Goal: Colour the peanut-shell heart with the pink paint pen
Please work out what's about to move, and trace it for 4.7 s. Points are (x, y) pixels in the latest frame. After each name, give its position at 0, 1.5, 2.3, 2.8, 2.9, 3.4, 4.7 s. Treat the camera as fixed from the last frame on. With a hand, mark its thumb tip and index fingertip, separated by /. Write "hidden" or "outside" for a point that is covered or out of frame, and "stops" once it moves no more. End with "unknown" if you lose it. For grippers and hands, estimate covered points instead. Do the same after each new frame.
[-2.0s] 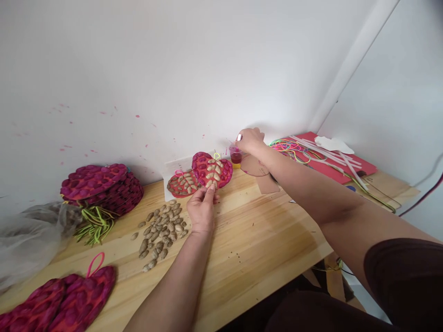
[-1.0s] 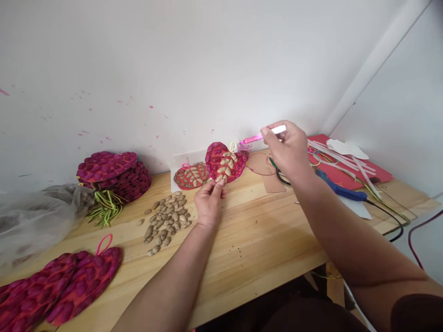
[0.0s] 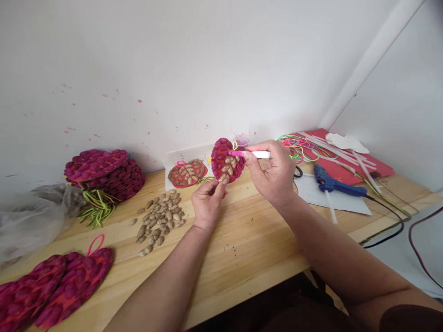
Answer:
right hand: (245, 151)/(248, 153) (249, 151)/(251, 152) (251, 149)/(252, 151) (253, 147)/(255, 149) (254, 147)/(256, 148) stops

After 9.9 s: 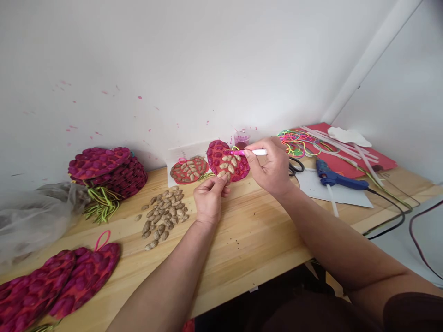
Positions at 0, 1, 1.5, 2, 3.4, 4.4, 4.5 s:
pink and white paint pen: (245, 152) (249, 151) (246, 153) (243, 157) (238, 158) (246, 152) (245, 153)
right hand: (247, 152)/(248, 155) (248, 151)/(249, 153) (246, 153)/(247, 156) (242, 157)/(243, 158) (240, 160)/(240, 162) (246, 152)/(246, 155) (246, 152)/(246, 154)

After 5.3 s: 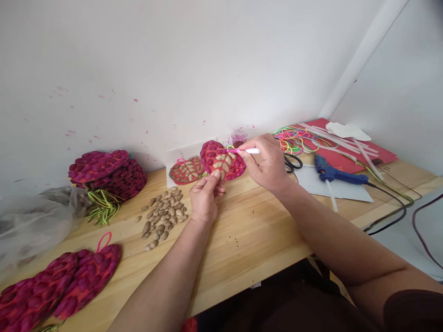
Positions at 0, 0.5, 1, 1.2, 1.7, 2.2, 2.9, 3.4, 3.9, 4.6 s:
pink and white paint pen: (240, 150) (240, 151) (237, 154) (240, 151) (247, 146) (249, 144) (262, 131) (245, 123) (241, 125) (257, 140)
right hand: (240, 151)/(241, 153) (241, 151)/(241, 153) (238, 155)/(238, 157) (241, 152)/(241, 154) (247, 145)/(248, 147) (250, 140)/(252, 143) (263, 123)/(267, 126) (240, 128)/(243, 127) (236, 127)/(241, 128) (255, 132)/(260, 139)

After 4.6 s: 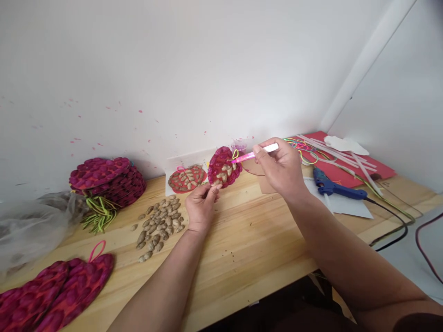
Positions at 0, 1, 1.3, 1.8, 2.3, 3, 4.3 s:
pink and white paint pen: (255, 154) (255, 156) (254, 156) (252, 158) (253, 158) (249, 159) (246, 162)
right hand: (252, 147)/(257, 153) (255, 150)/(257, 154) (255, 152)/(256, 156) (253, 155)/(251, 159) (252, 156)/(252, 160) (249, 160)/(248, 163) (246, 163)/(244, 165)

